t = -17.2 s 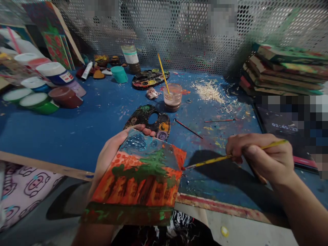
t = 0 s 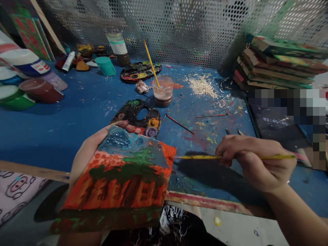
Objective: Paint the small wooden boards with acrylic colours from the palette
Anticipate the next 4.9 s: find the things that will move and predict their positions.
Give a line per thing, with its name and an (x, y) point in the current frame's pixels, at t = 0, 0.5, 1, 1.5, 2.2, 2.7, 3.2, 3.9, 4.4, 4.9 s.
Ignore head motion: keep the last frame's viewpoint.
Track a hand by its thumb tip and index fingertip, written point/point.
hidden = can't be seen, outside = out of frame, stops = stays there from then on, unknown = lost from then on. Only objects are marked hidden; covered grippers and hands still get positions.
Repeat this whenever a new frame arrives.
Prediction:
yellow paintbrush with paint stains: (235, 157) (231, 160) (228, 155) (226, 153) (226, 155) (226, 159) (232, 163) (228, 156) (232, 160) (231, 162)
right hand: (234, 156)/(222, 164) (230, 159)/(219, 167) (231, 156)/(219, 165) (231, 155)/(217, 162) (227, 161)/(215, 161) (227, 164)/(216, 167) (229, 163)/(221, 173) (229, 161)/(222, 170) (228, 160)/(223, 172) (230, 160)/(224, 173)

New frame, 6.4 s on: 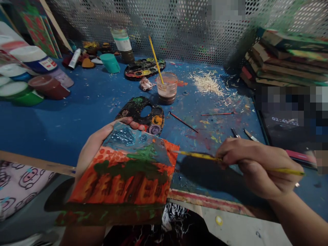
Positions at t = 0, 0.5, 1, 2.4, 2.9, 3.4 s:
yellow paintbrush with paint stains: (238, 162) (239, 164) (238, 163) (235, 156) (239, 154) (232, 157)
right hand: (236, 166)/(224, 171) (238, 163)/(226, 172) (241, 162)/(226, 169) (238, 157)/(225, 160) (243, 151)/(231, 156) (216, 155)/(222, 160)

